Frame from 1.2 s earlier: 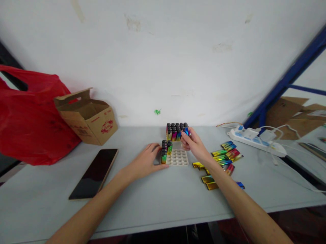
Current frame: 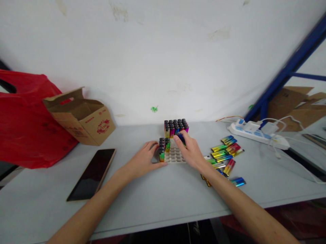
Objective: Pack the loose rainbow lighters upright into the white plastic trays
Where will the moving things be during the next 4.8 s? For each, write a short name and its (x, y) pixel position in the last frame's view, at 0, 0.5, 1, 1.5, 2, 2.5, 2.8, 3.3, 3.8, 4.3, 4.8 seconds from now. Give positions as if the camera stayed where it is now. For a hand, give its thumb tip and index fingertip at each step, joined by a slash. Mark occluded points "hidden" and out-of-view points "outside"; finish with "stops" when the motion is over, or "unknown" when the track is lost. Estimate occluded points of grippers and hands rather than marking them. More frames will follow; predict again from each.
blue-gold lighter: (181, 138) (173, 146) (168, 148) (169, 144) stops
green-gold lighter: (219, 148) (219, 148) (219, 148) (219, 148) (219, 147) (205, 125) (184, 123) (180, 143) (174, 151) (167, 151) (169, 151)
right hand: (172, 136)/(175, 142) (166, 144)/(173, 150) (164, 150)/(168, 150) (173, 143)/(177, 146) (223, 148)/(218, 147) (207, 117)/(204, 121) (176, 121)/(178, 129) (169, 139)/(179, 148) (165, 146)/(174, 153) (164, 155)/(172, 157) (222, 136)/(224, 132)

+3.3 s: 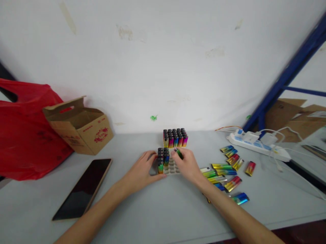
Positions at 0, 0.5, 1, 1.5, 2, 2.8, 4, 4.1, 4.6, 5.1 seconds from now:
green-gold lighter: (179, 154) (173, 162) (167, 161) (171, 158) stops
blue-gold lighter: (227, 148) (227, 148) (227, 148) (227, 148) (213, 134) (180, 142) (183, 148) (183, 147) (183, 153) (178, 145)
right hand: (168, 150)/(178, 159) (164, 157)/(172, 164) (162, 167)/(171, 168) (222, 146)/(224, 142) (207, 138)/(207, 131) (170, 143)/(176, 144) (174, 142)/(182, 160) (173, 143)/(182, 160) (177, 141)/(182, 158) (174, 144)/(173, 151)

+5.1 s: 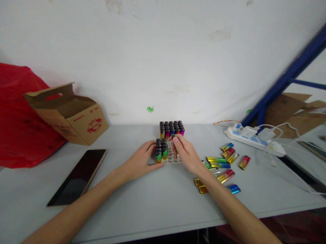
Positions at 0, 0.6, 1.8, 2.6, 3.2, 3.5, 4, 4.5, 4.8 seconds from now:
blue-gold lighter: (174, 138) (167, 157) stops
silver-gold lighter: hidden hidden hidden hidden (231, 155) (230, 155) (227, 151) (233, 139) (192, 126)
right hand: (169, 136)/(168, 144) (160, 160)/(165, 159) (205, 158)/(202, 144) (210, 152)/(206, 140) (236, 158)/(232, 149) (240, 158)/(233, 151) (231, 155)/(232, 154) (238, 129)/(235, 133) (186, 115)/(186, 126)

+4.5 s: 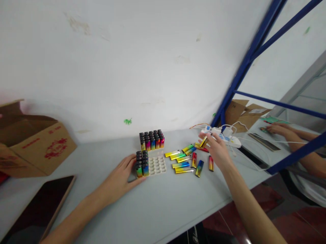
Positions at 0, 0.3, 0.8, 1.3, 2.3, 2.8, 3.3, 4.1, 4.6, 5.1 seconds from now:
silver-gold lighter: (204, 140) (169, 134) (162, 150) (162, 149) (151, 156) stops
silver-gold lighter: (172, 154) (172, 154) (172, 154) (172, 154) (172, 154) (172, 153) (171, 153) (163, 144) (162, 150) (158, 155)
right hand: (206, 132)/(206, 135) (163, 125)/(164, 135) (158, 141)/(165, 155) (157, 139)/(159, 155) (149, 158)/(149, 155) (154, 155)/(152, 150) (174, 154)/(174, 153) (157, 142)/(161, 150) (156, 150)/(163, 158) (153, 151)/(161, 158)

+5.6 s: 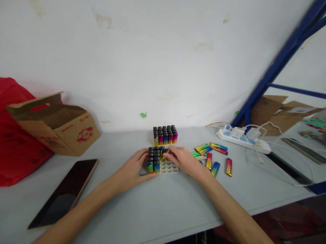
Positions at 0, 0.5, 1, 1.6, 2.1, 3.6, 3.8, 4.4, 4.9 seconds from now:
blue-gold lighter: (219, 146) (219, 146) (223, 143) (220, 142) (191, 132) (171, 149) (168, 159) (164, 158) (163, 157)
right hand: (160, 156)/(168, 159) (161, 152)/(172, 158) (218, 145)/(216, 144) (221, 141)/(222, 138) (197, 119)/(196, 121) (165, 148)/(172, 154) (162, 151)/(175, 160) (156, 164)/(168, 166) (206, 150)/(201, 149)

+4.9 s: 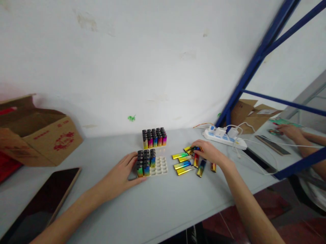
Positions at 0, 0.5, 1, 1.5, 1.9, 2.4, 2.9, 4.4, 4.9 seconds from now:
blue-gold lighter: (194, 149) (192, 150) (177, 134) (167, 149) (164, 151) (159, 157) (156, 161) (153, 162) (153, 162)
red-gold lighter: (213, 166) (213, 166) (213, 166) (213, 166) (213, 166) (213, 166) (213, 166) (211, 148) (167, 138)
right hand: (194, 150)/(190, 149) (194, 151)/(191, 152) (173, 124)/(175, 132) (161, 136)/(168, 155) (161, 137)/(163, 157) (154, 154)/(156, 153) (146, 167)/(156, 165) (203, 147)/(205, 150) (158, 132)/(167, 147)

